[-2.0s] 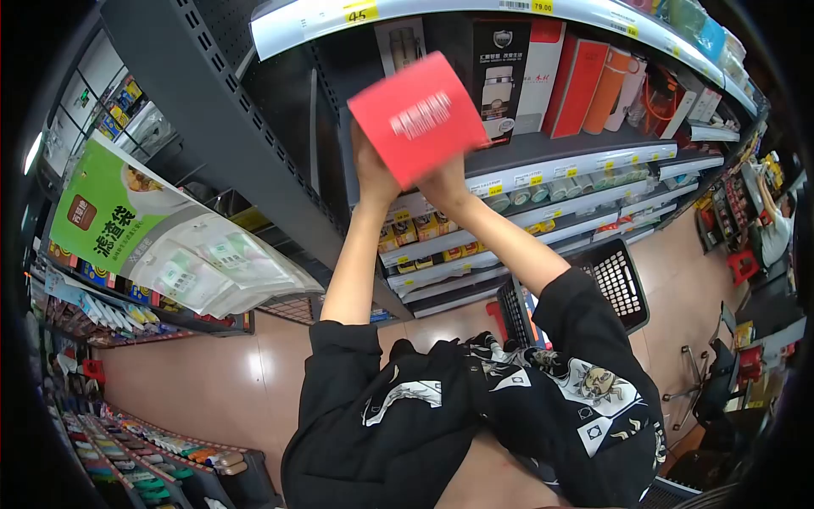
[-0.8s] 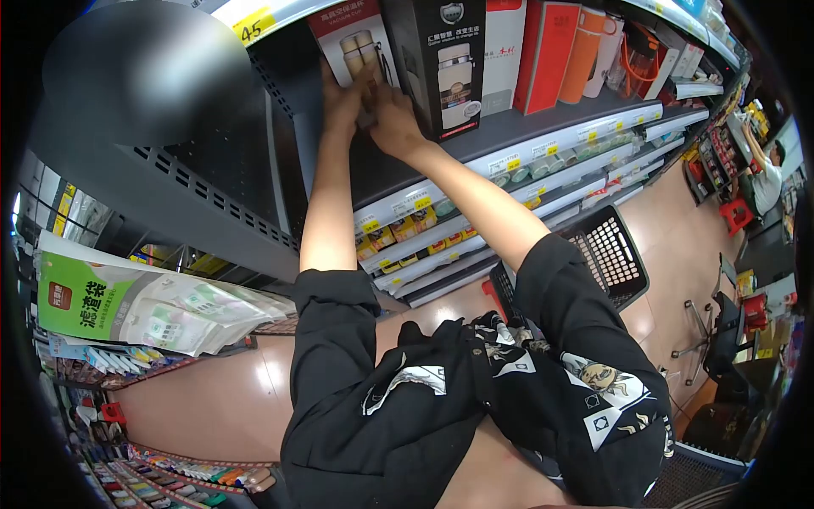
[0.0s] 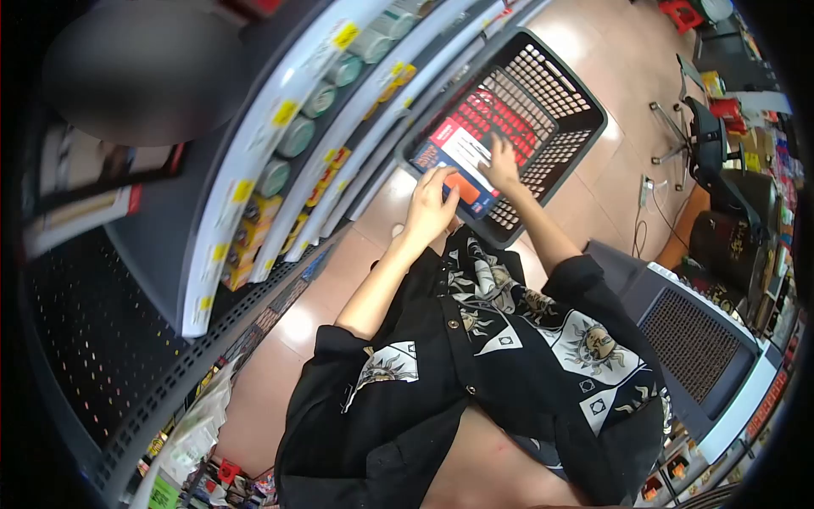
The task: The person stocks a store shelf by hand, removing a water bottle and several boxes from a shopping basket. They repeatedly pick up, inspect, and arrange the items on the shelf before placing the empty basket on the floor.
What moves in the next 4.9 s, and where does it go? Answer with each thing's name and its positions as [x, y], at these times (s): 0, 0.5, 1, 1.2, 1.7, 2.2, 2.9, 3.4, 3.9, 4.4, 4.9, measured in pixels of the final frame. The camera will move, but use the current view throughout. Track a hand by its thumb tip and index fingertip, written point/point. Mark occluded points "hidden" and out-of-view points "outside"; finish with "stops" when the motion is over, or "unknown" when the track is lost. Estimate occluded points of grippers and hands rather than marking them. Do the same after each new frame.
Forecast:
red and white vacuum cup box: [466, 150] [470, 145] [482, 132] [489, 137] [367, 338] [45, 297] [45, 244] [62, 231] [94, 245] stops
blue vacuum bottle box: [453, 182] [453, 182] [453, 182] [453, 182] [453, 182] [453, 182] [453, 182] [453, 182] [453, 182] [446, 171] [453, 161]
left hand: [455, 190]/[454, 170] [468, 180]/[462, 172] [491, 160]/[446, 148] [511, 173]/[464, 136] [343, 388]/[210, 453] unknown
right hand: [478, 166]/[493, 132] [461, 167]/[484, 140] [487, 166]/[521, 132] [491, 186]/[540, 151] [292, 276]/[268, 234] [101, 308]/[56, 269] [94, 276]/[45, 228] [140, 280]/[84, 251] [231, 315]/[188, 302] [462, 196]/[467, 164] [463, 197]/[476, 156]

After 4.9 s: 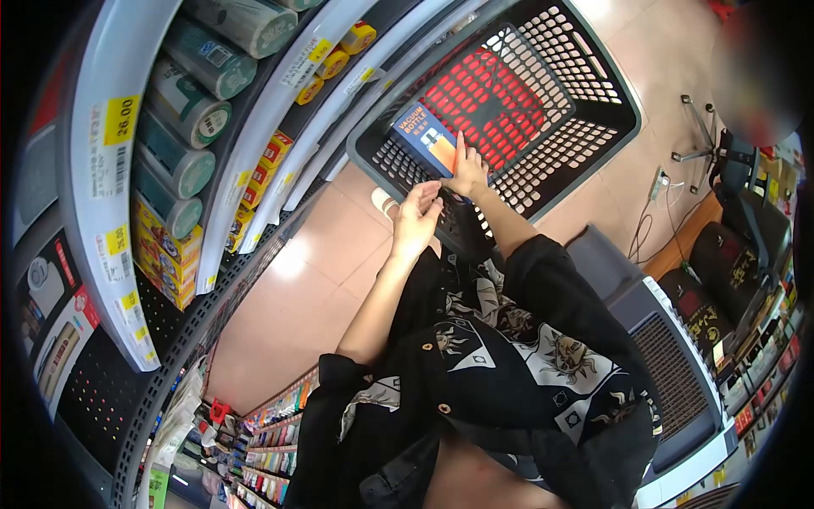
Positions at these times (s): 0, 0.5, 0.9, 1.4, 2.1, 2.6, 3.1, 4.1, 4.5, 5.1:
blue vacuum bottle box: [430, 141] [446, 181] [310, 464] [99, 399] [68, 392] [68, 376] [68, 379] [68, 385] stops
left hand: [439, 201]/[438, 182] [479, 232]/[406, 175] [294, 447]/[208, 462] [135, 409]/[104, 407] [74, 393]/[59, 387] [70, 379]/[58, 377] [73, 376]/[63, 374] [72, 379]/[61, 373] [106, 409]/[104, 439] [282, 424]/[267, 446]
right hand: [439, 185]/[461, 135] [461, 244]/[517, 193] [302, 410]/[322, 375] [140, 393]/[109, 426] [126, 400]/[90, 418] [121, 381]/[90, 377] [117, 383]/[91, 377] [113, 377]/[89, 374] [142, 395]/[124, 397] [343, 321]/[334, 305]

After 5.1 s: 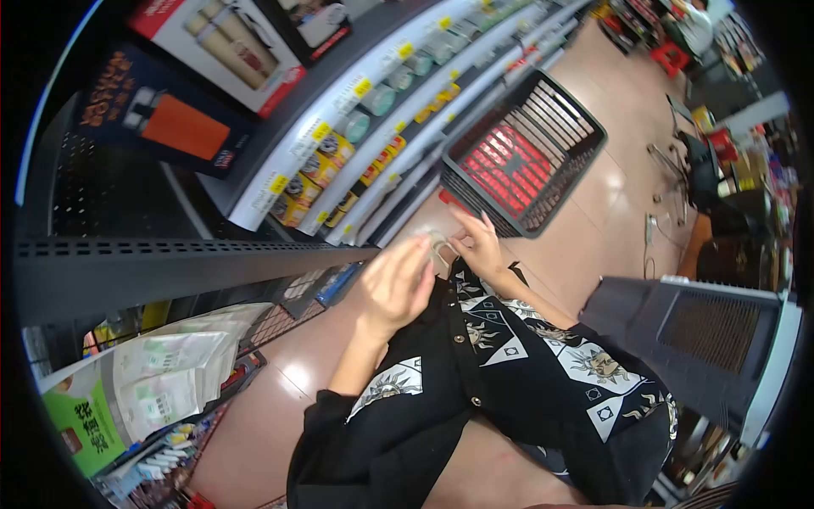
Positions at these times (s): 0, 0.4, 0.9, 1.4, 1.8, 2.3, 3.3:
left hand: [426, 259]/[425, 241] [596, 472]/[639, 487] [634, 244]/[639, 228] [520, 307]/[509, 323] [479, 299]/[478, 309] [491, 297]/[488, 304] [590, 214]/[585, 240]
right hand: [454, 241]/[457, 210] [490, 264]/[496, 237] [568, 253]/[570, 239] [586, 273]/[587, 274] [588, 241]/[587, 242] [594, 222]/[598, 226] [578, 123]/[574, 121]

